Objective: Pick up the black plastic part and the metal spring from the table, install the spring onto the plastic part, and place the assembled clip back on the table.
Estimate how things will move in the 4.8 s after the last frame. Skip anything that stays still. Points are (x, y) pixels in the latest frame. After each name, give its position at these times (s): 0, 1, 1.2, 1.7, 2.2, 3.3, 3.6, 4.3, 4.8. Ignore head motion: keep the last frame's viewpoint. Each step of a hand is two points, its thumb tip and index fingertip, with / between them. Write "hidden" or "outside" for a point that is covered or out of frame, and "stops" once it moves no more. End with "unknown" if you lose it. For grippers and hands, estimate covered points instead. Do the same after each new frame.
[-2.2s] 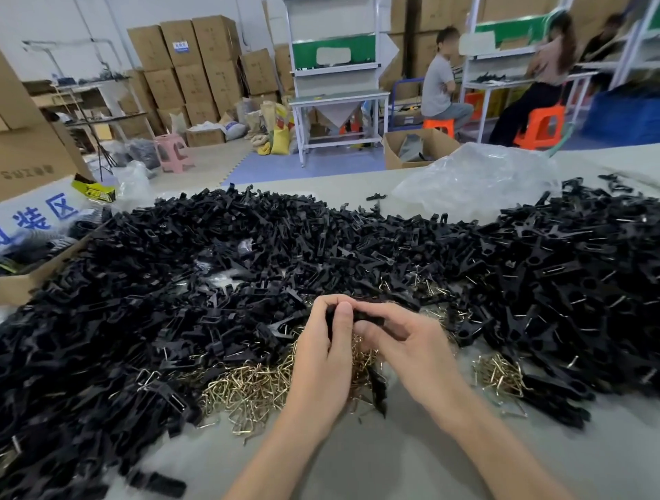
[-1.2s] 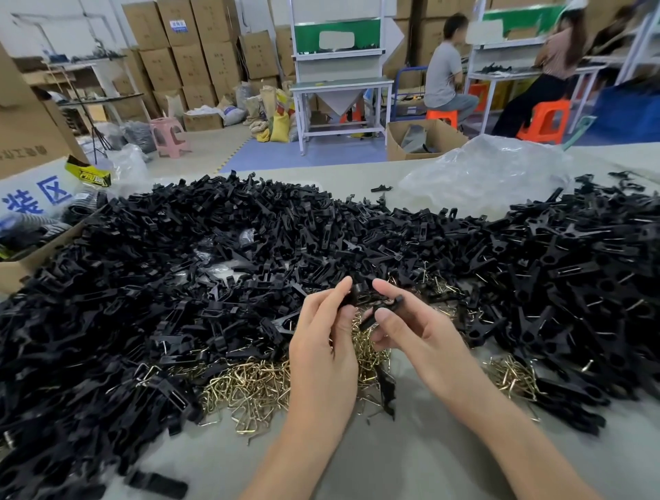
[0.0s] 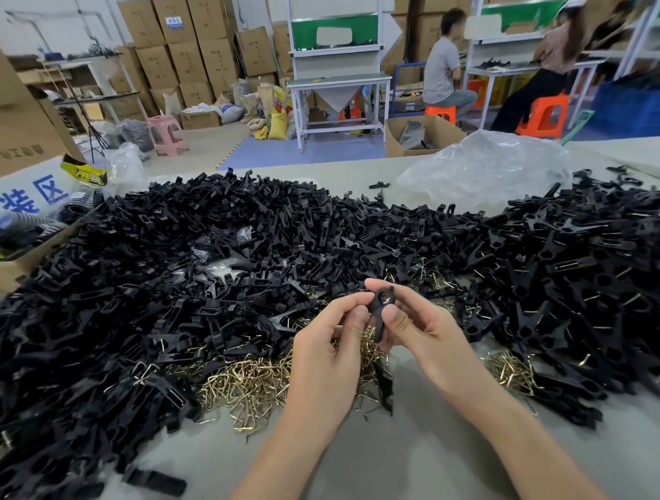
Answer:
black plastic clip half: (384, 312) (415, 293) (415, 293) (396, 299) (387, 297) (373, 328) (354, 325) (360, 337) (347, 328)
black plastic clip half: (375, 302) (409, 285) (407, 286) (386, 290) (385, 288) (355, 321) (349, 327) (356, 337) (342, 328)
left hand: (358, 310)/(375, 296) (344, 304)/(357, 299) (349, 304)/(361, 298) (345, 302)/(350, 305) (364, 297)/(364, 309) (382, 317)/(391, 318) (390, 324)/(406, 314) (405, 328)/(397, 290) (382, 316)/(386, 297)
right hand: (381, 310)/(363, 284) (416, 281)/(406, 278) (418, 281)/(408, 277) (401, 295)/(392, 273) (395, 300)/(386, 279) (372, 319)/(352, 307) (371, 327)/(347, 303) (382, 338)/(350, 307) (369, 330)/(360, 322)

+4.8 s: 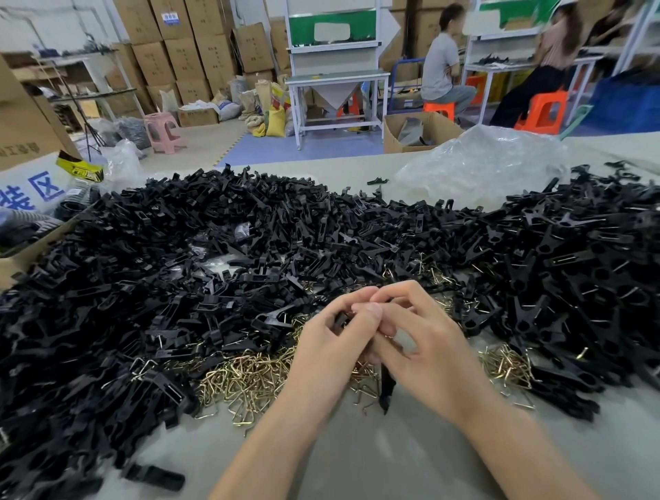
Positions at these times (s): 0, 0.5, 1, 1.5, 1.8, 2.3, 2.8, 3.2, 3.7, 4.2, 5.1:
black plastic clip half: hidden hidden hidden hidden hidden (242, 279) (276, 288) (309, 297) (359, 311) (403, 305) (380, 306)
black plastic clip half: hidden hidden hidden hidden hidden hidden hidden (227, 277) (352, 325) (319, 315) (331, 297)
left hand: (380, 310)/(384, 291) (368, 299)/(381, 302) (375, 299)/(381, 286) (300, 323)/(297, 289) (252, 316)/(241, 270) (251, 283)/(234, 274) (236, 277)/(207, 296) (238, 276)/(204, 298) (375, 311)/(368, 325) (351, 298)/(327, 339) (325, 296)/(347, 293)
right hand: (367, 323)/(359, 316) (364, 341)/(353, 287) (359, 336)/(343, 308) (436, 279)/(418, 273) (415, 295)/(397, 282) (418, 292)/(400, 285) (419, 294)/(400, 288) (416, 297)/(397, 291) (373, 318)/(353, 294) (405, 284)/(404, 278) (382, 303)/(367, 288)

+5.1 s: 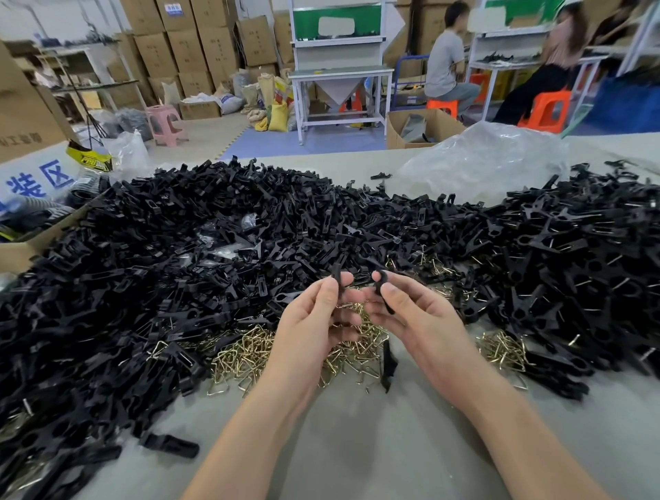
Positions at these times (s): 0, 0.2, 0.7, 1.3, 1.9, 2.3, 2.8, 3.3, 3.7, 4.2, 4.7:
black plastic clip half: (384, 292) (376, 288) (382, 293) (379, 293) (380, 296) (410, 280) (404, 285) (404, 285) (401, 285) (398, 287) (390, 288)
black plastic clip half: (337, 282) (340, 299) (343, 278) (370, 281) (372, 287) (403, 272) (400, 276) (400, 276) (395, 276) (394, 276) (384, 279)
left hand: (332, 282)/(353, 279) (334, 281)/(344, 272) (335, 280)/(354, 274) (357, 294)/(365, 281) (360, 300)/(371, 291) (371, 328)/(358, 303) (356, 302)/(352, 285) (345, 300)/(352, 282) (345, 298)/(352, 278) (322, 320)/(353, 294) (337, 300)/(350, 273)
right hand: (386, 288)/(371, 275) (382, 295)/(368, 281) (384, 291)/(378, 278) (387, 293)/(379, 273) (385, 296)/(379, 264) (415, 281)/(422, 268) (410, 280)/(415, 267) (410, 280)/(415, 267) (406, 281)/(412, 267) (402, 284)/(407, 269) (396, 286)/(400, 271)

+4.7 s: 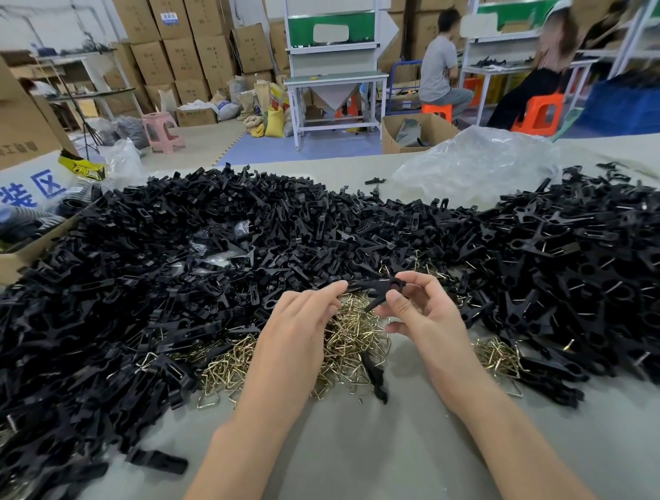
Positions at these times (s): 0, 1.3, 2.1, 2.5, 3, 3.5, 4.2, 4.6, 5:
black plastic clip half: (383, 295) (368, 301) (367, 304) (368, 306) (364, 307) (359, 306) (352, 306) (353, 307) (348, 330)
black plastic clip half: (376, 286) (362, 293) (356, 295) (358, 297) (357, 297) (355, 298) (350, 300) (351, 299) (325, 327)
brass wire spring: (338, 303) (333, 303) (321, 306) (325, 308) (346, 311) (341, 309) (337, 306) (343, 303) hidden
left hand: (328, 309)/(341, 281) (332, 298)/(323, 273) (341, 302)/(333, 273) (346, 303)/(341, 273) (338, 299)/(335, 277) (335, 299)/(331, 282) (331, 298)/(327, 284) (337, 293)/(341, 290) (368, 300)/(378, 288)
right hand: (388, 293)/(392, 278) (373, 304)/(374, 284) (372, 307)/(371, 287) (376, 306)/(369, 287) (373, 307)/(366, 291) (370, 308)/(363, 299) (366, 302)/(364, 299) (365, 302)/(365, 295) (359, 332)/(345, 313)

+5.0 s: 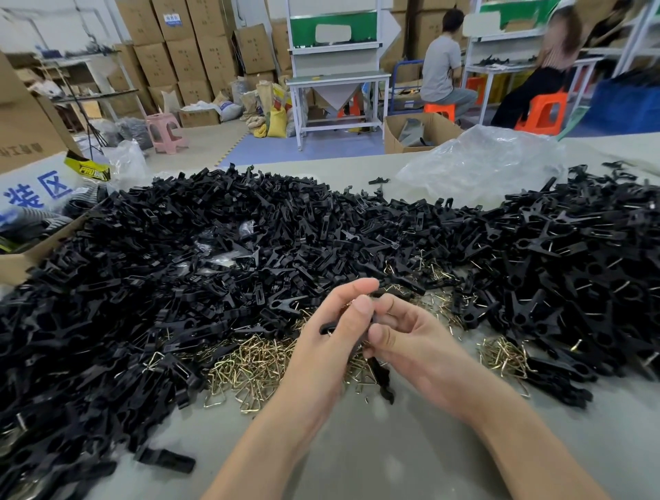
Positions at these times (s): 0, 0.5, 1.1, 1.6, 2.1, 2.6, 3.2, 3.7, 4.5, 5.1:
black plastic clip half: (356, 330) (358, 352) (365, 362) hidden hidden hidden hidden hidden hidden hidden
black plastic clip half: (332, 327) (342, 349) (344, 356) hidden hidden hidden hidden hidden hidden hidden
black plastic clip half: hidden hidden hidden hidden hidden (352, 267) (311, 229) (365, 314) (396, 281) (393, 289)
black plastic clip half: hidden hidden hidden hidden hidden hidden hidden (358, 319) (347, 284) (332, 294)
left hand: (375, 300)/(385, 287) (387, 327)/(400, 297) (382, 323)/(409, 327) (333, 281)/(362, 272) (324, 277)/(309, 251) (352, 276)/(361, 254) (326, 227)/(320, 238) (378, 321)/(373, 301) (337, 291)/(354, 271) (330, 291)/(326, 278)
right hand: (367, 332)/(352, 312) (363, 341)/(339, 333) (366, 345)/(338, 344) (539, 246)/(471, 235) (410, 284)/(396, 274) (408, 284)/(394, 275) (400, 287)/(386, 277) (376, 306)/(356, 292) (413, 278)/(392, 277) (385, 292)/(375, 279)

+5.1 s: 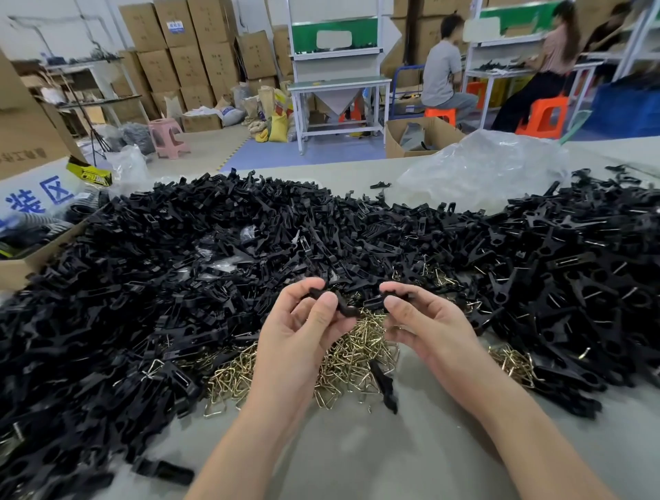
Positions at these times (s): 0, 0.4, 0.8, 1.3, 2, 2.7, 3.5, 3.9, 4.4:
black plastic clip half: (396, 297) (366, 322) (366, 329) (371, 333) (372, 329) (367, 332) (392, 300) (393, 300) (387, 300)
black plastic clip half: (333, 302) (344, 310) (359, 317) (366, 318) (365, 315) (362, 317) (384, 291) stops
left hand: (331, 299)/(328, 285) (344, 300)/(346, 309) (356, 306)/(353, 325) (348, 305)/(370, 312) (381, 343)/(370, 305) (346, 316)/(363, 305) (365, 347)/(356, 315) (349, 328)/(342, 334) (337, 320)/(346, 308)
right hand: (388, 300)/(377, 286) (366, 326)/(354, 307) (367, 332)/(352, 305) (372, 330)/(357, 307) (371, 327)/(358, 295) (369, 332)/(355, 295) (396, 296)/(391, 287) (397, 292)/(393, 285) (392, 294)/(387, 288)

